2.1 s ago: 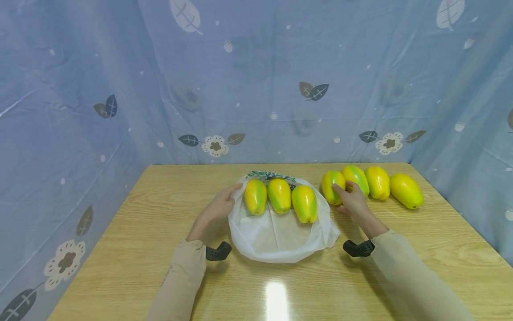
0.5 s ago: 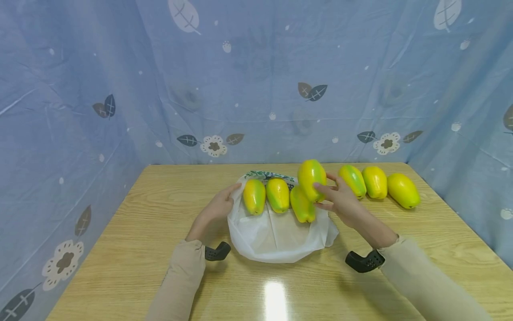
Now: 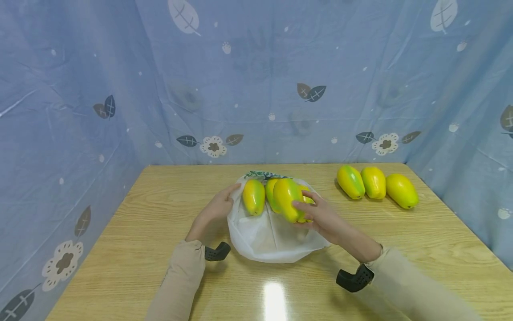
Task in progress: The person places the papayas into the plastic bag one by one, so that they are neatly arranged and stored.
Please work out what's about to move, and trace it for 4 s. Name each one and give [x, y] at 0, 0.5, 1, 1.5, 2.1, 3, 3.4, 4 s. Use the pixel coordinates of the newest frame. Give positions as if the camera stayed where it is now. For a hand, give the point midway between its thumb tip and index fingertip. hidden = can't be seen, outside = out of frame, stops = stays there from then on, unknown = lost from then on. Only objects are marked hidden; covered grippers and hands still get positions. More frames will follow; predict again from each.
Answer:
yellow-green papaya: [288, 200] [271, 219] [260, 231] [255, 233] stops
right hand: [300, 198] [281, 215] [270, 226] [262, 228] [261, 227] [266, 224] [279, 217] [321, 196]

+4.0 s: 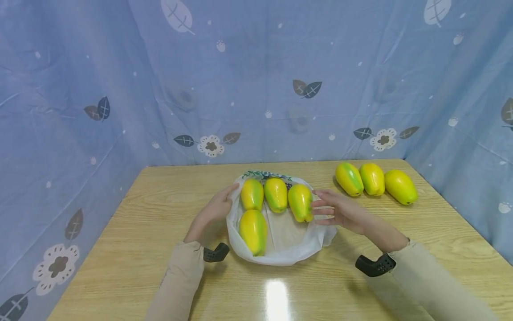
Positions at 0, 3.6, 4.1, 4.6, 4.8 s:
yellow papaya: [401, 187] hidden hidden hidden [385, 165]

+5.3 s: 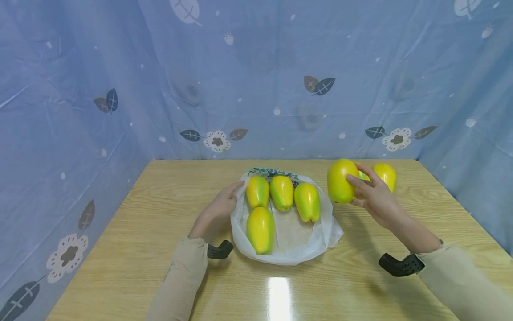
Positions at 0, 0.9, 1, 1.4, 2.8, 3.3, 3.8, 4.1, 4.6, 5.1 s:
yellow papaya: [342, 182] [290, 227] stops
right hand: [357, 170] [296, 214] [296, 215] [297, 219] [355, 179] [388, 167] [409, 168] [411, 171] [413, 173] [404, 170]

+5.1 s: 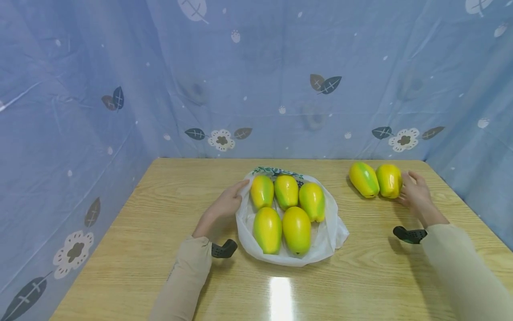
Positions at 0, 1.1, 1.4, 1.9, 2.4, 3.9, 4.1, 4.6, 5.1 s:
yellow papaya: [390, 180] [392, 178] [391, 171] [376, 164] [348, 167] [281, 188] [279, 190] [279, 192] [279, 194]
right hand: [412, 170] [405, 171] [406, 164] [390, 155] [361, 159] [288, 177] [285, 179] [285, 181] [297, 175]

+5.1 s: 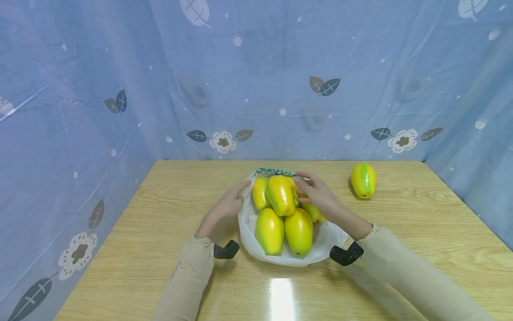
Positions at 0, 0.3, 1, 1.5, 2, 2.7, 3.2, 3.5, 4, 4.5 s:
right hand: [298, 176] [307, 172] [341, 157] [364, 155] [392, 155] [404, 169] [399, 173] [391, 173] [376, 172] [378, 172]

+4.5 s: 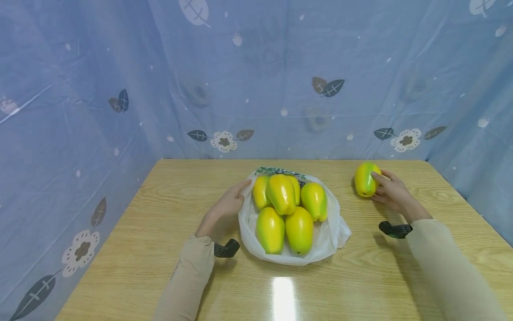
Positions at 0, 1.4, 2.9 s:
green-striped yellow papaya: [367, 179] [310, 189] [310, 210]
right hand: [380, 171] [318, 174] [316, 185]

